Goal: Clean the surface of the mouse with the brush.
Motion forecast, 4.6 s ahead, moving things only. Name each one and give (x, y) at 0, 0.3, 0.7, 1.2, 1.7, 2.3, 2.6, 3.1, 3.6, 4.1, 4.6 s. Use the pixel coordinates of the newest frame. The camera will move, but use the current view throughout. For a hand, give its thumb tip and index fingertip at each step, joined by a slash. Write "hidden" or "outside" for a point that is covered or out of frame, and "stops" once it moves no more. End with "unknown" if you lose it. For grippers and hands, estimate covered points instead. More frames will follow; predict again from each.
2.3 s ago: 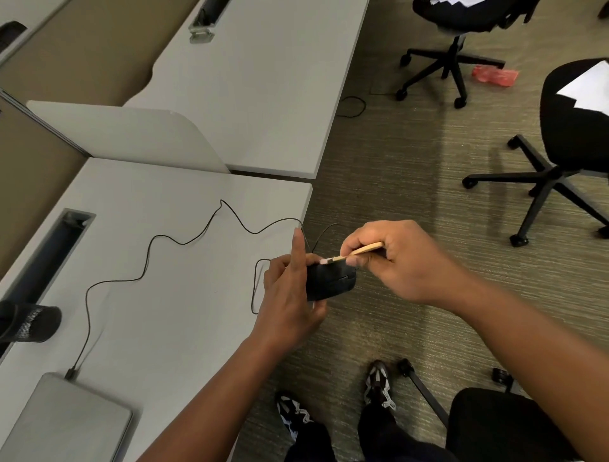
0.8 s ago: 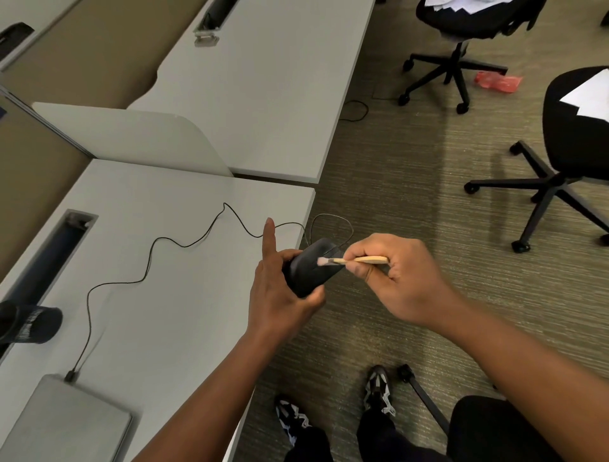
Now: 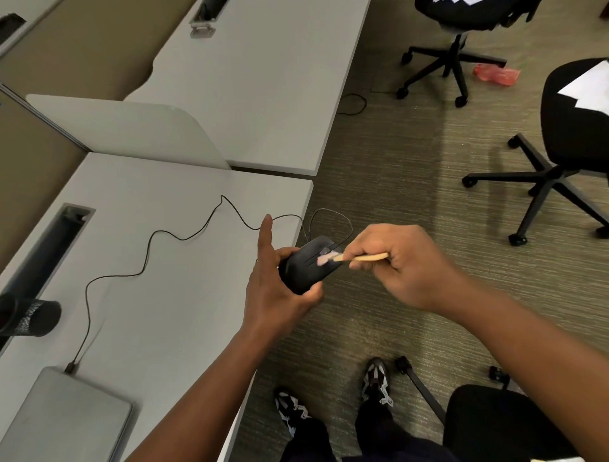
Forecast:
black wired mouse: (310, 265) (314, 266) (314, 262) (317, 262) (322, 262) (328, 260) (329, 268) (324, 268) (324, 272) stops
small wooden brush: (354, 258) (379, 234) (382, 249) (370, 254) (364, 255) (365, 252) (369, 241) (345, 275) (345, 280) (353, 267) (355, 256)
left hand: (322, 289)/(266, 215) (325, 293)/(279, 219) (337, 281)/(313, 249) (323, 268)/(318, 247) (330, 276)/(302, 233) (343, 306)/(318, 225) (345, 309)/(322, 232) (344, 308)/(317, 236) stops
right hand: (359, 261)/(347, 259) (376, 237)/(373, 237) (382, 243)/(371, 239) (367, 249)/(360, 245) (359, 259)/(352, 246) (361, 255)/(356, 242) (368, 237)/(358, 235) (347, 269)/(341, 280) (346, 277)/(339, 287) (354, 263)/(344, 272) (357, 261)/(348, 261)

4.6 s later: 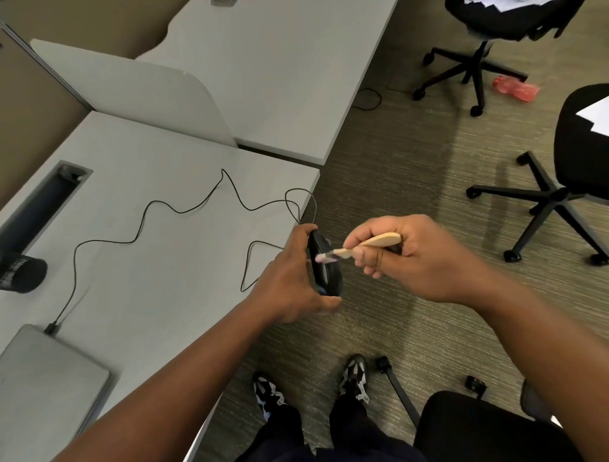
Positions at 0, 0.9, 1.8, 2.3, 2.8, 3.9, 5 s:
black wired mouse: (324, 266) (324, 270) (323, 272) (308, 271) (301, 276) (306, 289) (307, 281)
small wooden brush: (359, 249) (386, 233) (372, 251) (352, 230) (343, 249) (352, 237) (359, 248)
left hand: (339, 304)/(318, 226) (332, 313)/(320, 231) (329, 316)/(323, 232) (319, 314)/(311, 228) (308, 321)/(303, 234) (309, 335)/(309, 243) (310, 328)/(306, 237)
right hand: (360, 254)/(350, 254) (382, 241)/(379, 230) (370, 254)/(366, 255) (352, 238)/(346, 241) (349, 251)/(339, 255) (355, 239)/(346, 240) (360, 254)/(354, 257)

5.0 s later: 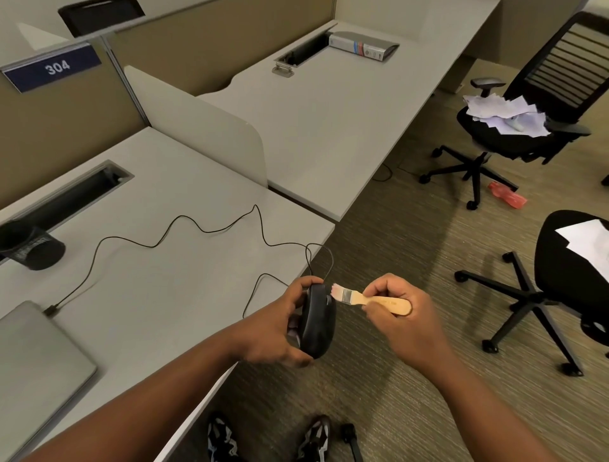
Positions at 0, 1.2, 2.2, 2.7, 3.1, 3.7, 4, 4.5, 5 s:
black wired mouse: (317, 320) (314, 323) (315, 323) (312, 323) (315, 327) (314, 327) (317, 331) stops
small wooden brush: (370, 301) (352, 294) (355, 291) (363, 298) (353, 292) (352, 313) (353, 309) (357, 306) (358, 291)
left hand: (311, 363)/(324, 282) (313, 366)/(324, 282) (315, 365)/(323, 283) (314, 365)/(320, 284) (317, 369)/(324, 289) (317, 370)/(322, 289) (319, 375)/(328, 293) stops
right hand: (369, 306)/(365, 307) (349, 303)/(347, 309) (353, 298)/(348, 303) (362, 307)/(354, 304) (348, 287)/(343, 291) (353, 307)/(345, 315) (356, 303)/(347, 311) (357, 298)/(349, 307) (359, 286)/(351, 290)

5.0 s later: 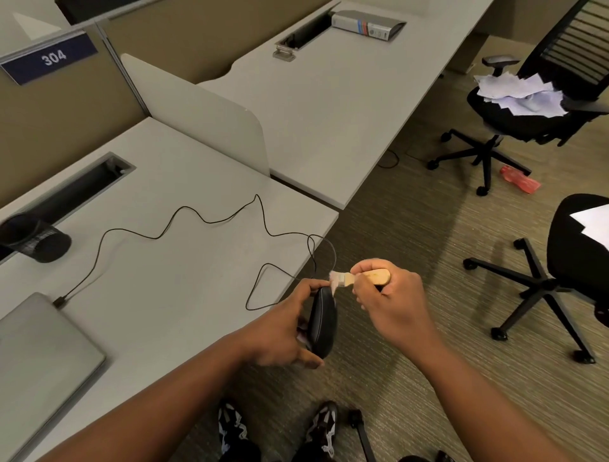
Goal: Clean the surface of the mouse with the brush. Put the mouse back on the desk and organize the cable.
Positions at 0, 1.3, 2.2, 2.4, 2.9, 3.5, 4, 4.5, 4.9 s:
black wired mouse: (323, 322) (314, 298) (247, 230) (195, 190) (123, 140) (196, 236) (201, 244) (199, 252) (199, 252)
small wooden brush: (360, 279) (367, 299) (273, 216) (222, 176) (153, 123) (212, 222) (216, 228) (212, 214) (155, 203)
thin black mouse cable: (258, 197) (258, 197) (258, 197) (180, 199) (154, 192) (140, 195) (135, 196) (117, 190) (62, 179)
left hand: (323, 365)/(334, 283) (322, 339)/(314, 264) (266, 286)/(242, 223) (231, 265)/(225, 234) (165, 218)/(170, 210) (141, 235)/(163, 220) (150, 244)/(163, 221) (145, 252)/(162, 236) (93, 265)/(102, 241)
right hand: (362, 274)/(353, 279) (364, 298)/(357, 301) (237, 247)/(252, 213) (190, 207)/(204, 177) (131, 161)/(144, 130) (200, 255)/(204, 230) (204, 260)/(210, 236) (207, 229)/(211, 220) (159, 209)/(159, 207)

